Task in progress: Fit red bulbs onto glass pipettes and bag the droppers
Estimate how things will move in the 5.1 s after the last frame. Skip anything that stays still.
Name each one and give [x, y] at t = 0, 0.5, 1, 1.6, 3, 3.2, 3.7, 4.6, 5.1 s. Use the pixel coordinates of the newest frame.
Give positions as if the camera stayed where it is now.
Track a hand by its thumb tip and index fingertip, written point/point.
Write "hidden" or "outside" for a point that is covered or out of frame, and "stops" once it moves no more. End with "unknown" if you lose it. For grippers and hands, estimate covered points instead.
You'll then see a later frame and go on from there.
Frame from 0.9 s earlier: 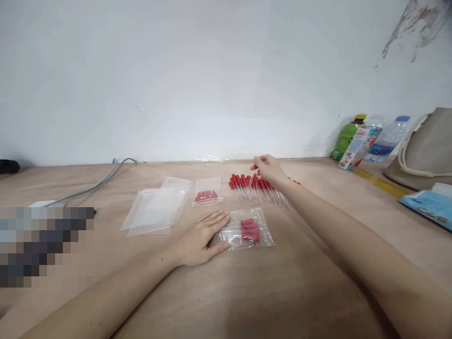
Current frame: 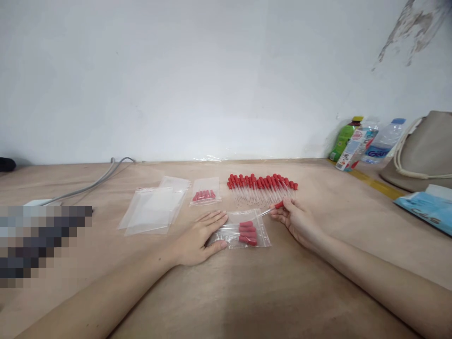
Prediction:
clear zip bag of red droppers: hidden [241, 229] [241, 228] [241, 228] [208, 192] stops
clear zip bag: [152, 209] [152, 209] [152, 209] [152, 209] [151, 208] [178, 204] [240, 234] [242, 233] [244, 233]
glass dropper with red bulb: [269, 211] [248, 218] [240, 219] [236, 219] hidden hidden hidden hidden hidden
glass dropper with red bulb: hidden hidden hidden hidden hidden hidden hidden [276, 204] [266, 209]
right hand: [281, 199]/[284, 203] [259, 216]/[259, 214] [253, 215]/[253, 214] [254, 209]/[256, 211] [242, 200]/[243, 201] [247, 188]/[246, 189] [232, 186]/[235, 183] [271, 201]/[284, 188] [272, 202]/[276, 201]

